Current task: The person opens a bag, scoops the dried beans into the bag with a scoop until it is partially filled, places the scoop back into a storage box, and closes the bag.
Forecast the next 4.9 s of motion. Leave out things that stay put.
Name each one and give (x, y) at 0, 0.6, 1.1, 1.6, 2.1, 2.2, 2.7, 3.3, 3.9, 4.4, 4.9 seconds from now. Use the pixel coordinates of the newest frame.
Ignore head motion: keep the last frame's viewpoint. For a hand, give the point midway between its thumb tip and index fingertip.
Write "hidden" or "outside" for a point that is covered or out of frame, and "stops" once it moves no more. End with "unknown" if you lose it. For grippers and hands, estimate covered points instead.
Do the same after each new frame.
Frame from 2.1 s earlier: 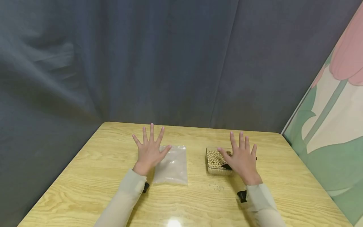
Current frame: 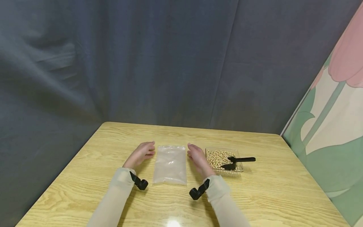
clear plastic zip bag: (171, 165) (170, 165) (169, 165) (169, 166) (171, 165) (171, 165) (173, 163) (177, 160) (171, 155) stops
left hand: (157, 143) (160, 147) (162, 150) (161, 149) (163, 147) (164, 146) (167, 141) (171, 139) (171, 131) (177, 131) (179, 132)

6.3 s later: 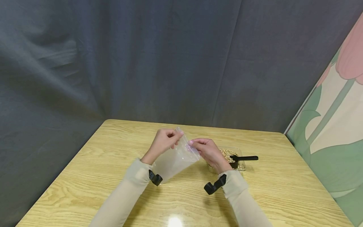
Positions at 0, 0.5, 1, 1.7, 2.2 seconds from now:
left hand: (185, 138) (188, 142) stops

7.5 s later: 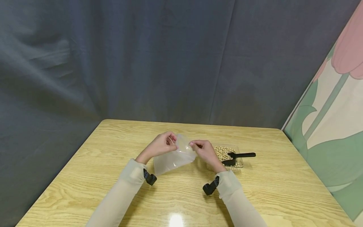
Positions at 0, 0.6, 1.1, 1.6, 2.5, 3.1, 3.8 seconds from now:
right hand: (194, 144) (192, 145) (191, 145) (192, 145) (200, 141) (218, 141) (233, 149)

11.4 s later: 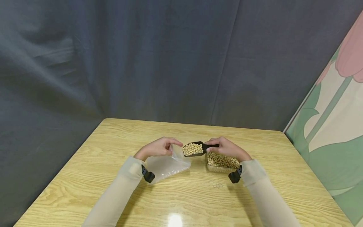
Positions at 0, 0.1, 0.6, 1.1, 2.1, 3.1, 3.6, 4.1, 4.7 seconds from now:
black plastic scoop: (202, 148) (201, 148) (201, 148) (200, 148) (200, 149) (198, 149) (197, 149) (200, 147) (211, 144)
right hand: (209, 147) (208, 147) (208, 147) (207, 147) (207, 147) (206, 147) (206, 149) (210, 147) (221, 144)

